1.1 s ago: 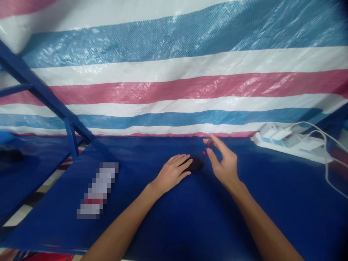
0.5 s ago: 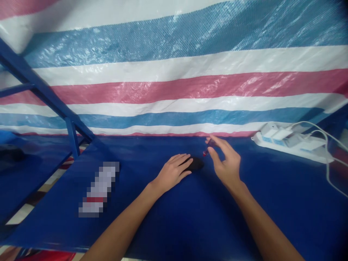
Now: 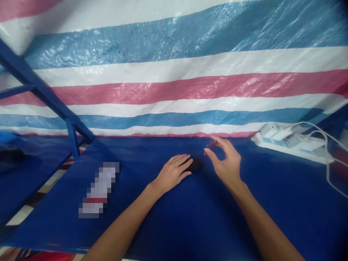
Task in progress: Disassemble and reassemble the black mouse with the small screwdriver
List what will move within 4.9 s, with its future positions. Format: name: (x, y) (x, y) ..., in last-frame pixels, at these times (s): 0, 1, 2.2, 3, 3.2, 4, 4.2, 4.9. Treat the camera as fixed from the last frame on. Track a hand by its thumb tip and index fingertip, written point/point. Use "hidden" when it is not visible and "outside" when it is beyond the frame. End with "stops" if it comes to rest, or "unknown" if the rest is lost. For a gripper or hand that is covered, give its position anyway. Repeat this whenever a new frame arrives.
small red and clear screwdriver: (207, 150) (207, 150) (208, 151) (200, 162) (197, 168) (191, 177) stops
black mouse body: (191, 165) (192, 165) (191, 165) (187, 161) (183, 158) (191, 166) stops
left hand: (191, 173)/(194, 161) (191, 173)/(194, 161) (191, 173)/(194, 161) (185, 168)/(189, 155) (183, 161)/(182, 153) (184, 159)/(184, 157) (188, 167)/(187, 156) (185, 173)/(185, 153)
right hand: (208, 149)/(211, 136) (209, 149)/(212, 134) (212, 148)/(214, 134) (202, 153)/(206, 149) (199, 162)/(203, 159) (192, 168)/(190, 157) stops

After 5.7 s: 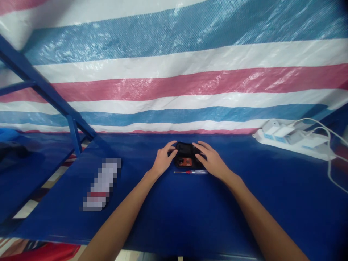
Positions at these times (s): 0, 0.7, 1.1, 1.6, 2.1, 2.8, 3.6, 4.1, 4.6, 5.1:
green and brown circuit board: (185, 162) (186, 162) (190, 155) (191, 155) stops
left hand: (177, 150)/(178, 142) (183, 163)/(182, 159) (185, 158)/(186, 151) (187, 160)/(188, 151) (187, 159)/(187, 148) (186, 158)/(186, 147) (185, 158)/(186, 148) (188, 160)/(187, 149) (187, 158)/(185, 148) (186, 157)/(185, 147)
right hand: (197, 153)/(193, 144) (199, 148)/(193, 142) (195, 160)/(193, 147) (195, 160)/(194, 149) (197, 159)/(190, 152) (198, 158)/(196, 143) (199, 156)/(196, 154) (199, 153)/(198, 158) (197, 158)/(195, 146) (196, 158)/(195, 147)

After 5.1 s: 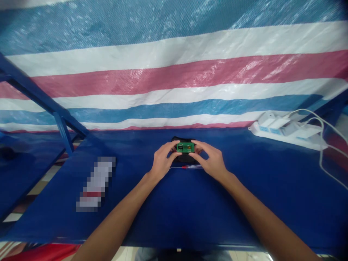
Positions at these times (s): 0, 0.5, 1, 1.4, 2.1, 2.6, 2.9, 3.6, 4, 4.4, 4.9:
black mouse top shell: (184, 140) (184, 140) (184, 140) (184, 140) (186, 143) (189, 140) (188, 148) (185, 151) stops
green and brown circuit board: (185, 147) (186, 148) (187, 151) (183, 154) (184, 157) (184, 157) (184, 157) hidden hidden hidden hidden
left hand: (181, 152)/(180, 142) (183, 153)/(182, 143) (181, 154)/(180, 147) (178, 156)/(177, 153) (177, 157)/(178, 153) (180, 152)/(177, 136) (183, 157)/(181, 136) (183, 162)/(182, 140) stops
right hand: (192, 153)/(191, 142) (194, 149)/(192, 153) (199, 144)/(196, 153) (199, 145)/(194, 151) (198, 149)/(193, 148) (201, 141)/(201, 142) (200, 142)/(198, 146) (191, 156)/(188, 144) (190, 157)/(185, 147) stops

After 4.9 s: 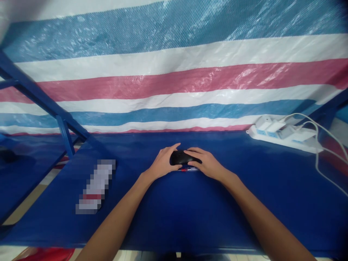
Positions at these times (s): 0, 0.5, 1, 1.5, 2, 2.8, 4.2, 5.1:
small red and clear screwdriver: (187, 170) (187, 170) (187, 170) (187, 170) (187, 170) (190, 150) stops
black mouse body: (185, 161) (184, 160) (184, 153) (185, 156) (182, 155) (180, 154) stops
left hand: (181, 167)/(181, 144) (181, 166)/(181, 145) (179, 157)/(179, 146) (182, 161)/(184, 151) (180, 161)/(181, 150) (167, 146)/(173, 143) (177, 152)/(177, 153) (176, 153)/(177, 153)
right hand: (189, 162)/(184, 152) (188, 162)/(182, 152) (192, 158)/(189, 148) (194, 151)/(190, 149) (194, 168)/(198, 166) (201, 148)/(199, 149) stops

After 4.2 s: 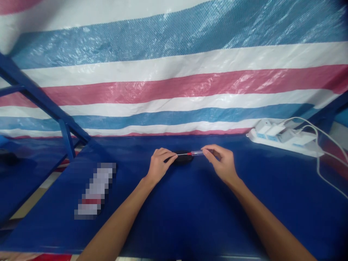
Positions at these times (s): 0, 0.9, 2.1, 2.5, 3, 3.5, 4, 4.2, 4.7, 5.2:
small red and clear screwdriver: (192, 153) (192, 153) (192, 155) (194, 154) (212, 150) (207, 152) (205, 150) stops
black mouse body: (180, 158) (180, 158) (180, 158) (181, 158) (185, 159) (188, 162) stops
left hand: (177, 156)/(177, 157) (177, 157)/(177, 157) (177, 158)/(179, 158) (179, 159)/(180, 154) (184, 167)/(188, 160) (186, 169)/(190, 162) stops
right hand: (205, 151)/(202, 151) (204, 151)/(201, 152) (201, 152)/(201, 152) (199, 153)/(199, 150) (214, 145)/(214, 146) (206, 149)/(206, 150) (209, 151)/(208, 138) (208, 152)/(211, 142) (207, 152)/(207, 140) (209, 152)/(206, 140)

